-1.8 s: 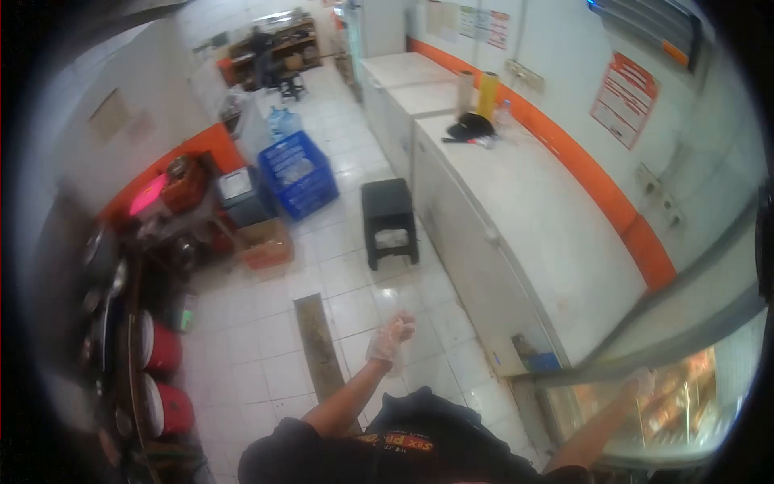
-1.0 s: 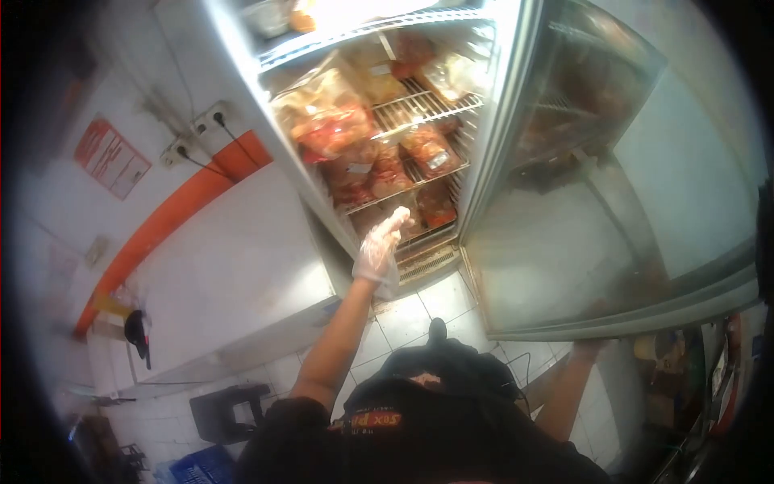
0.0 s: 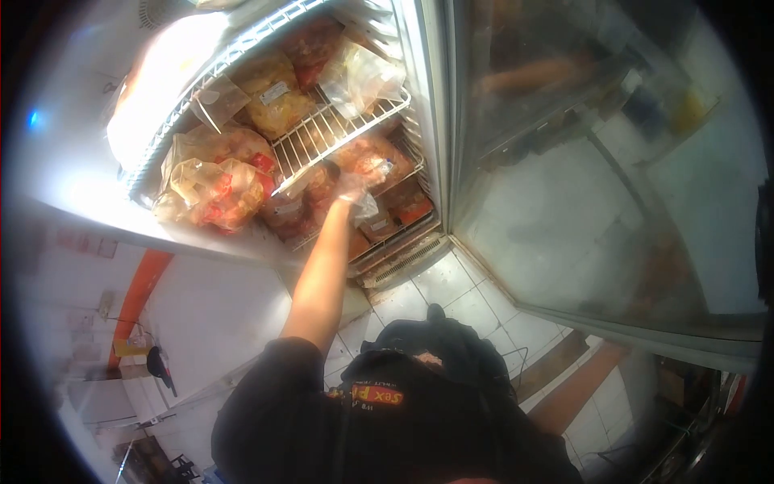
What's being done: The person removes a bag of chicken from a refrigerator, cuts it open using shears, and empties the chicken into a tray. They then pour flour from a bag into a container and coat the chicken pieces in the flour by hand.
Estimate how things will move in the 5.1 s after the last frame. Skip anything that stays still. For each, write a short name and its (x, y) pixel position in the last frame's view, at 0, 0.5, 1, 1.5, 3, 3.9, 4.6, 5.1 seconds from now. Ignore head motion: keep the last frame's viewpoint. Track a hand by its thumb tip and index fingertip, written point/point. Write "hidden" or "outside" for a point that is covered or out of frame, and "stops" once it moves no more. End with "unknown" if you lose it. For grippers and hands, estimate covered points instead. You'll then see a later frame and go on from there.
glass refrigerator door: (593, 181) (593, 182) (600, 179) (600, 191) (411, 233) stops
clear plastic chicken bag: (373, 162) (373, 160) (376, 161) (380, 213) (611, 448) hidden hidden hidden
left hand: (379, 173)/(373, 153) (374, 156)/(364, 142) (361, 152)/(354, 142) (349, 207)/(363, 191) (594, 431)/(601, 416) (727, 370)/(729, 367) unknown
right hand: (644, 316)/(643, 298) (648, 313)/(648, 295) (650, 308)/(651, 290) (643, 315)/(644, 298) (616, 443)/(630, 426) unknown

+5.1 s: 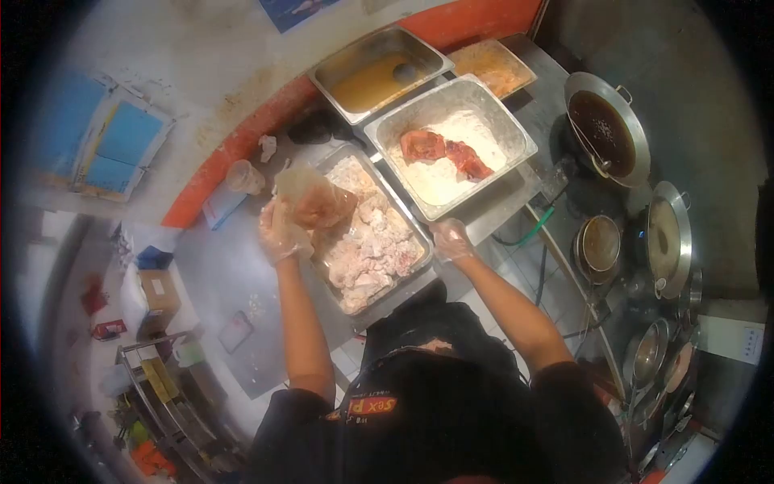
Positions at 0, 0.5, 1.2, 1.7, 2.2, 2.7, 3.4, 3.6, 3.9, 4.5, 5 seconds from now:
clear plastic chicken bag: (314, 201) (310, 213) (315, 234) (311, 214) (311, 213) (309, 210) (305, 216) (303, 216) (299, 215) (300, 205) (303, 190)
black-handled metal shears: hidden (423, 215) (449, 239) (500, 251) (351, 176) (334, 184) (318, 209) (315, 216) (367, 203) (446, 238) (442, 243)
left hand: (284, 205)/(280, 198) (276, 224)/(274, 219) (297, 232)/(291, 223) (295, 196)/(289, 189) (299, 181)/(291, 187) (286, 184)/(284, 188) (281, 190)/(285, 190) (270, 186)/(275, 188) (253, 183)/(259, 183) (247, 170)/(253, 167) (222, 114)/(232, 110)
right hand: (432, 229)/(424, 219) (435, 227)/(440, 224) (461, 236)/(465, 236) (524, 261)/(507, 257) (376, 175)/(353, 156) (353, 182)/(334, 167) (324, 204)/(316, 189) (317, 215)/(315, 196) (385, 206)/(390, 194) (458, 243)/(456, 231) (381, 229)/(354, 258)

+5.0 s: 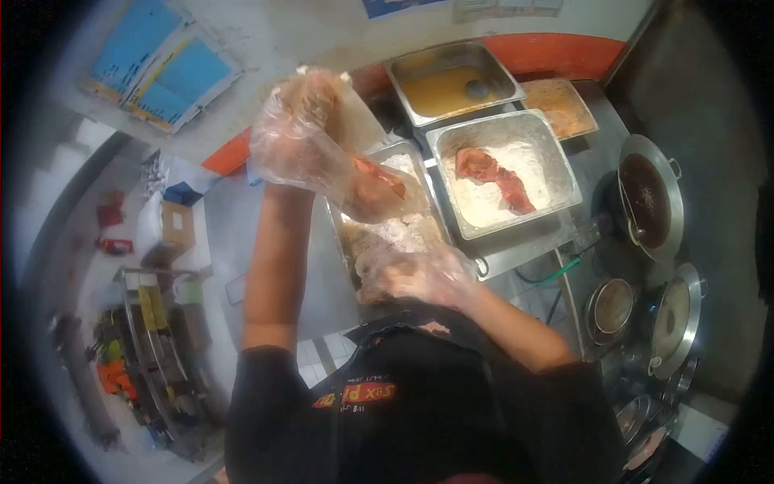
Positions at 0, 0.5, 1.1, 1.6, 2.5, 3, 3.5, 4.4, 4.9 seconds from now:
clear plastic chicken bag: (369, 181) (528, 147) (529, 132) (511, 135) (546, 112) (515, 113) (252, 322) (220, 288) (234, 270)
left hand: (310, 86)/(319, 84) (445, 126)/(450, 118) (457, 132)/(458, 136) (441, 149)/(444, 152) (458, 136)/(459, 137) (418, 130)/(419, 130) (172, 353)/(177, 341) (224, 295)/(221, 289) (237, 280)/(235, 274)
right hand: (422, 235)/(388, 254) (579, 134)/(557, 108) (564, 90)/(549, 88) (541, 81)/(536, 79) (598, 74)/(591, 73) (558, 76)/(551, 70) (451, 148)/(442, 136) (324, 303)/(338, 282) (319, 308)/(332, 292)

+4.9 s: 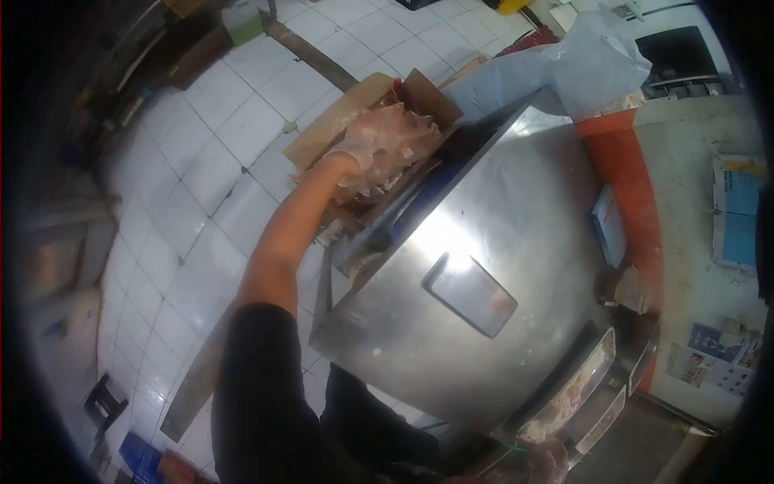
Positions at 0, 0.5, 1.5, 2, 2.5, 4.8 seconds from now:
pile of raw chicken pieces: (603, 421) (603, 421) (603, 421) (598, 417) (585, 405) (596, 431)
left hand: (374, 156)/(378, 142) (370, 170)/(375, 161) (609, 467)/(608, 426) (602, 416)/(602, 403) (609, 388)/(607, 391) (605, 417)/(603, 424)
right hand: (547, 450)/(556, 440) (547, 449)/(557, 435) outside (611, 424)/(612, 418) (611, 395)/(606, 392) (618, 443)/(616, 440)

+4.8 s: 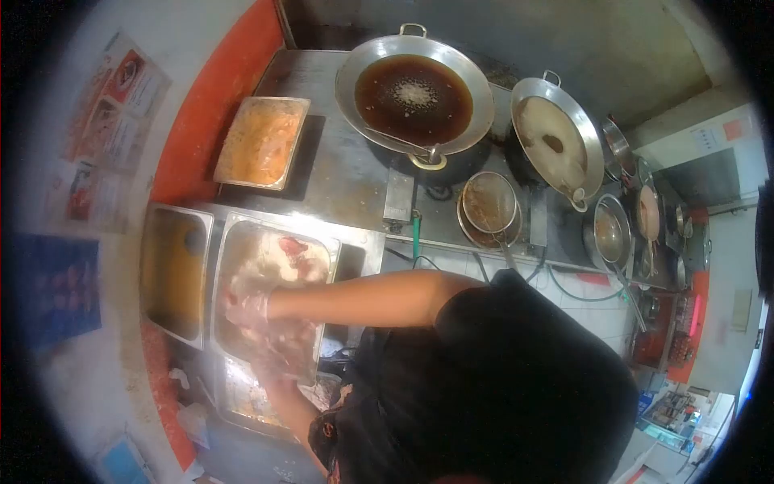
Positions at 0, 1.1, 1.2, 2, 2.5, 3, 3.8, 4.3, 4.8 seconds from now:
pile of raw chicken pieces: (284, 278) (252, 326) (260, 317) (240, 338) (260, 322) (256, 320) (263, 312) (241, 334) (252, 321)
left hand: (253, 339)/(262, 323) (264, 347)/(270, 336) (261, 338)/(270, 325) (261, 346)/(268, 335) (257, 316)/(264, 302) (268, 335)/(276, 321) (275, 327)/(285, 310) (267, 341)/(273, 318) (259, 317)/(271, 298)
right hand: (248, 318)/(250, 319) (243, 267)/(252, 260) (253, 253)/(264, 250) (226, 280)/(242, 273) (229, 291)/(241, 283) (254, 272)/(258, 252) (300, 271)/(308, 264) (256, 277)/(258, 265) (278, 297)/(292, 284)

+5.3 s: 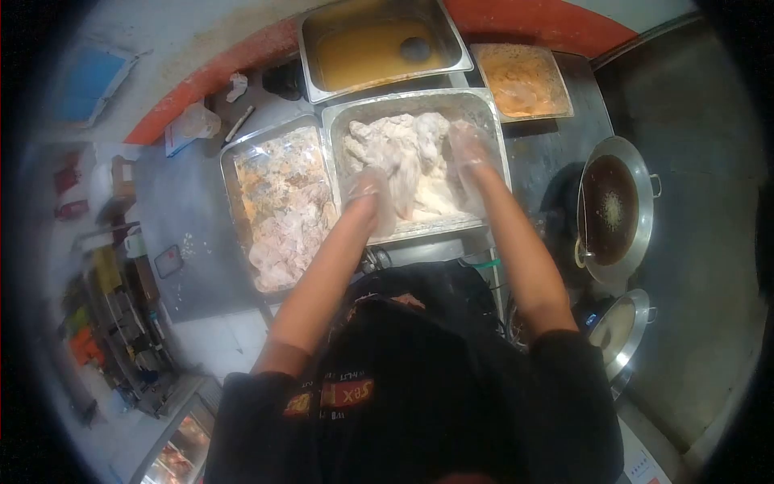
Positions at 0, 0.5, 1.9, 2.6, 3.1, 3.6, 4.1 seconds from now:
left hand: (378, 171)/(390, 172) (371, 155)/(391, 157) (377, 171)/(393, 168) (361, 153)/(373, 152) (373, 174)/(384, 178) (392, 168)/(409, 163) (394, 174)/(412, 175)
right hand: (443, 130)/(448, 134) (409, 127)/(419, 140) (414, 159)/(421, 157) (410, 125)/(412, 128) (436, 145)/(446, 149) (415, 143)/(417, 154) (425, 185)/(426, 178)

